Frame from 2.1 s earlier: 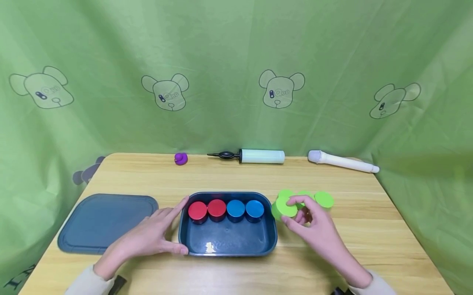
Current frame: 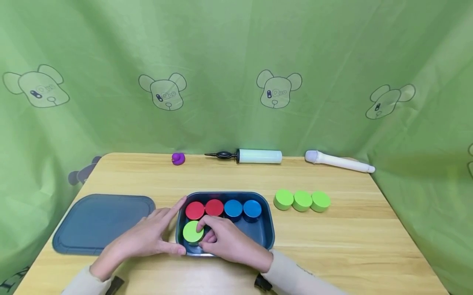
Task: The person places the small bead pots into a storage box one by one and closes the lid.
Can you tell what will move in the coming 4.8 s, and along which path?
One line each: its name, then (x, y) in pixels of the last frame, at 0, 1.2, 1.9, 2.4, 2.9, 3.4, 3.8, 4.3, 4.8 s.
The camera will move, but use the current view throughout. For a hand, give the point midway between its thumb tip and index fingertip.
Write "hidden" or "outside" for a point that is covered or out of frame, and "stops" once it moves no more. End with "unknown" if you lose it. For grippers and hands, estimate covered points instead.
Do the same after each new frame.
green round bead pot: (320, 202) (320, 202) (320, 202) (320, 202) (320, 202) (322, 201) (322, 200) (322, 200) (328, 196)
right hand: (210, 238) (228, 233) (258, 219) (291, 207) (313, 198) (329, 197) (328, 201) (328, 201) (337, 193)

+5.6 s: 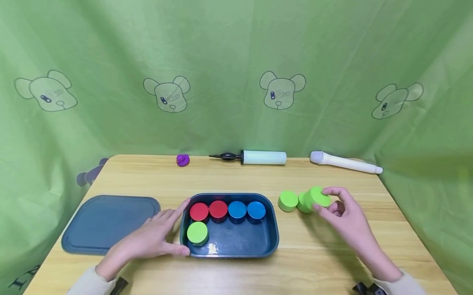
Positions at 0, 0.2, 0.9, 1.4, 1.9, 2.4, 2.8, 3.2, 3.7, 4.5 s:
green round bead pot: (318, 199) (313, 201) (278, 206) (249, 214) (225, 229) (221, 233) (217, 232) stops
right hand: (328, 197) (324, 198) (290, 207) (260, 215) (237, 230) (234, 235) (234, 235) (235, 229) (240, 227) (268, 217)

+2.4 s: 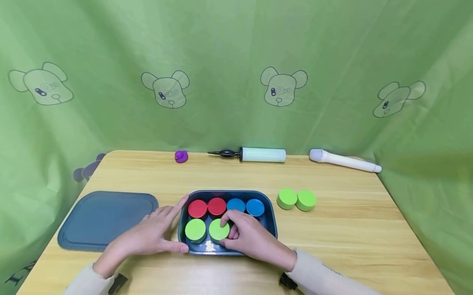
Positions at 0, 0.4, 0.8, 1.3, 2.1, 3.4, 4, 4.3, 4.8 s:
right hand: (232, 233) (232, 232) (234, 227) (239, 225) (267, 215) (312, 202) (315, 201) (319, 200) (319, 197)

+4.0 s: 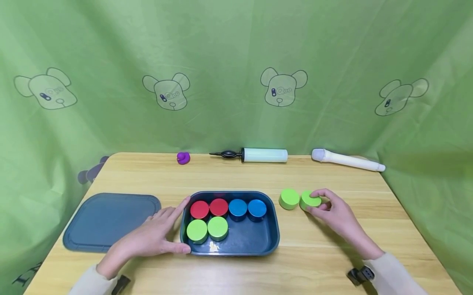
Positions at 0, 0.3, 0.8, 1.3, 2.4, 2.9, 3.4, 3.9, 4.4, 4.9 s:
green round bead pot: (310, 200) (313, 201) (313, 198) (303, 200) (259, 214) (245, 223) (239, 228) stops
right hand: (318, 201) (321, 200) (321, 197) (313, 201) (270, 217) (257, 226) (251, 232) (251, 232) (252, 229) (266, 218)

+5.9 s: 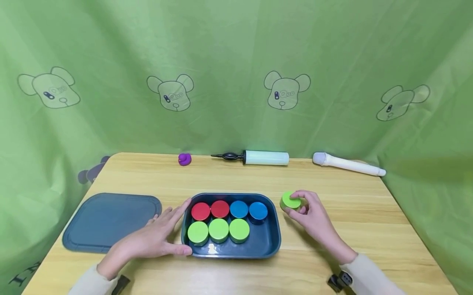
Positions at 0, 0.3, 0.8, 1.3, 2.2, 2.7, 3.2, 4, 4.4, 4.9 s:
green round bead pot: (291, 202) (290, 202) (290, 203) (292, 205) (272, 217) (263, 228) (261, 232) stops
right hand: (299, 203) (298, 204) (298, 204) (302, 204) (283, 217) (273, 228) (271, 234) (269, 232) (270, 223) (275, 221)

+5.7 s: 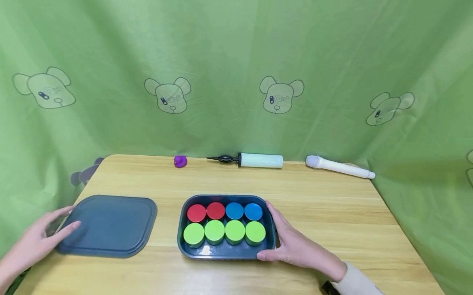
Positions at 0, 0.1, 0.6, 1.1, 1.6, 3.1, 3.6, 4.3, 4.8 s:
dark blue storage box lid: (106, 226) (106, 226) (105, 226) (110, 226) (110, 219) (148, 205) (176, 201) (212, 201) (226, 199)
left hand: (92, 214) (92, 216) (86, 215) (89, 213) (85, 210) (118, 195) (145, 189) (181, 188) (193, 194)
right hand: (272, 222) (273, 222) (272, 222) (272, 222) (273, 222) (273, 209) (265, 196) (268, 196) (286, 192)

